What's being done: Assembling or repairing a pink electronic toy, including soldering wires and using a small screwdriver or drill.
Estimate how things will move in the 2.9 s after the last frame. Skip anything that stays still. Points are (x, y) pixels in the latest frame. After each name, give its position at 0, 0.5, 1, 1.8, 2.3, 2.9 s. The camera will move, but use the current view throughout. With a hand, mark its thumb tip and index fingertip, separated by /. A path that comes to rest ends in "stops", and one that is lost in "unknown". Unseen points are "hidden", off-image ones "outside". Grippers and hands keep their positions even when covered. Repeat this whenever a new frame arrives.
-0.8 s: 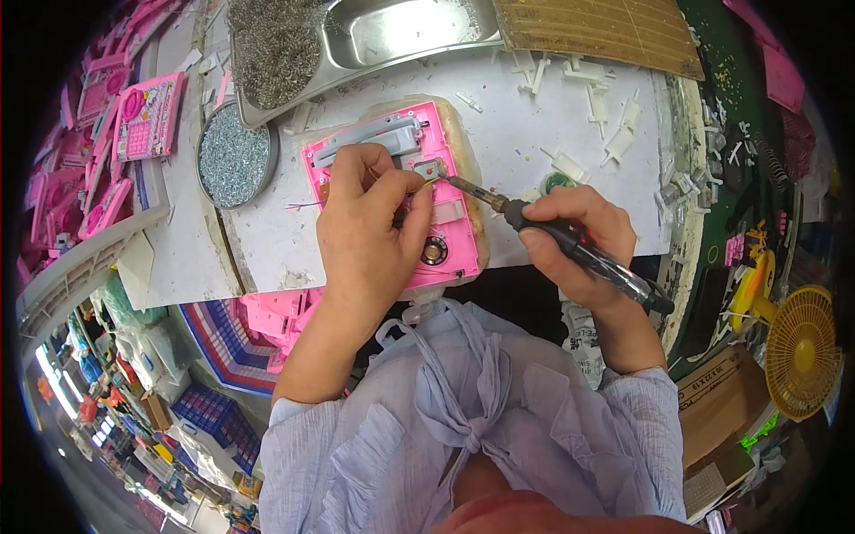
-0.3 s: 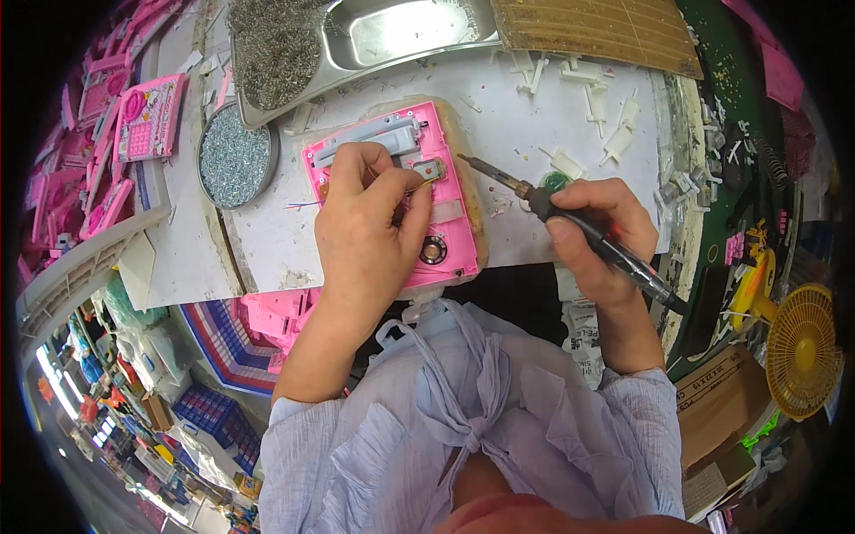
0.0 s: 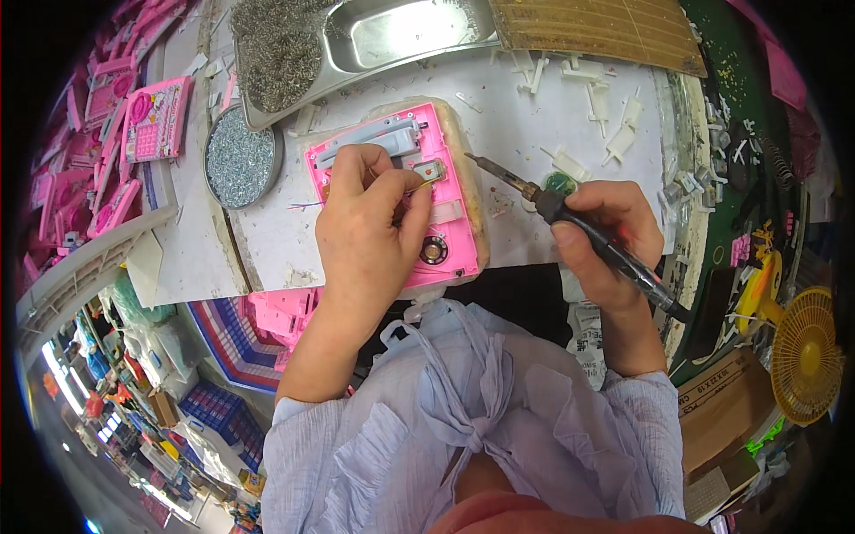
black soldering iron: (583, 230) (578, 234) (576, 230) (560, 238) stops
left hand: (422, 189)/(413, 184) (422, 187)/(413, 182) (412, 183)/(414, 165) (418, 183)/(416, 176) stops
right hand: (551, 231)/(571, 198) (546, 234)/(565, 203) (541, 226)/(560, 199) (529, 243)/(543, 215) stops

